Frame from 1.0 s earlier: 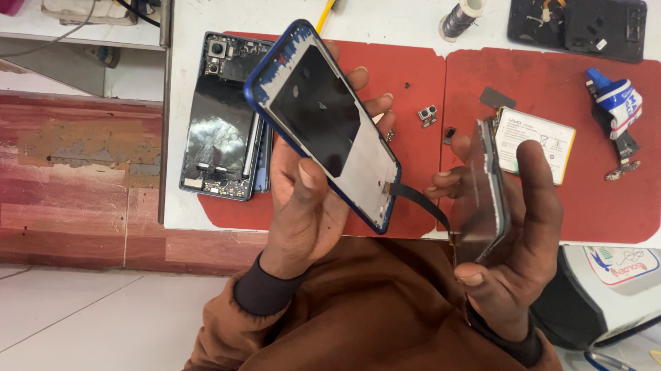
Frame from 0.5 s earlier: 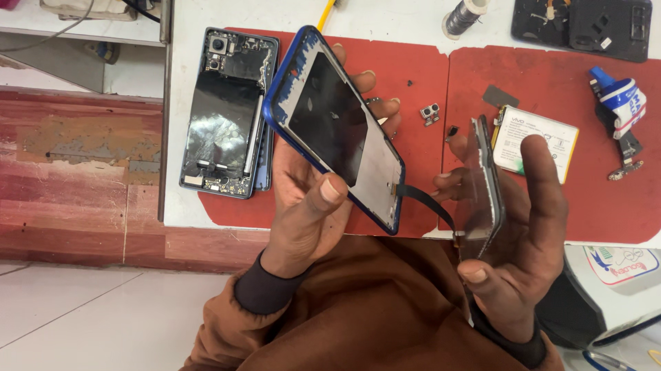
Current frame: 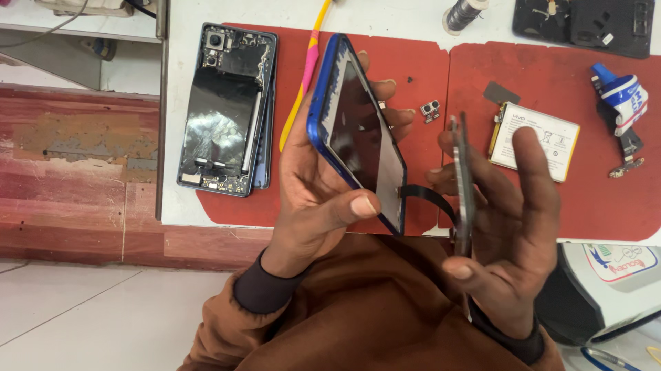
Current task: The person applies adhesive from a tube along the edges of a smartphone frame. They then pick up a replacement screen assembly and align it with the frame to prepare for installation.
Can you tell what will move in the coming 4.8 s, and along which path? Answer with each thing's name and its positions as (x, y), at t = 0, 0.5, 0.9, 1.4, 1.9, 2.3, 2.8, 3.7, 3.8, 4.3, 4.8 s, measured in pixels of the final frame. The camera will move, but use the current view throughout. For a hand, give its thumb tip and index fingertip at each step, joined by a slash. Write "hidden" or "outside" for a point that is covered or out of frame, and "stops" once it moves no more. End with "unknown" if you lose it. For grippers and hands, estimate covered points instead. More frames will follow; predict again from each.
blue smartphone frame: (359, 132) (341, 126) (357, 128) (368, 133) (393, 126) (375, 121) (414, 110) (393, 145) (391, 145) (379, 152) (381, 150)
replacement screen assembly with flex cable: (463, 194) (434, 192) (421, 178) (456, 167) (437, 160) (460, 173) (464, 163) (449, 148) (440, 148) (426, 144) (436, 144)
left hand: (382, 198)/(353, 79) (354, 173)/(332, 75) (372, 177)/(335, 74) (390, 179)/(329, 76) (422, 189)/(364, 119) (394, 165)/(348, 93) (448, 188)/(379, 101) (417, 193)/(371, 74) (415, 198)/(367, 79) (411, 212)/(361, 84) (414, 210)/(362, 85)
right hand: (450, 269)/(533, 143) (440, 270)/(525, 136) (428, 247)/(512, 110) (443, 226)/(546, 92) (435, 215)/(523, 60) (444, 234)/(504, 77) (449, 221)/(514, 75) (436, 197)/(497, 57) (430, 197)/(491, 57) (427, 203)/(478, 53) (436, 200)/(485, 47)

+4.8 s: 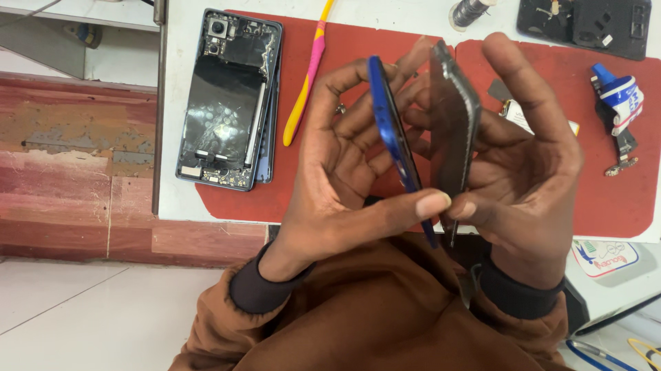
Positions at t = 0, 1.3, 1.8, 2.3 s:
blue smartphone frame: (397, 144) (376, 148) (372, 150) (370, 147)
replacement screen assembly with flex cable: (453, 139) (406, 151) (404, 152) (394, 145)
left hand: (431, 206)/(378, 76) (423, 225)/(384, 68) (415, 227)/(372, 58) (410, 226)/(375, 60)
right hand: (456, 196)/(504, 42) (420, 215)/(478, 71) (417, 218)/(479, 74) (405, 220)/(467, 89)

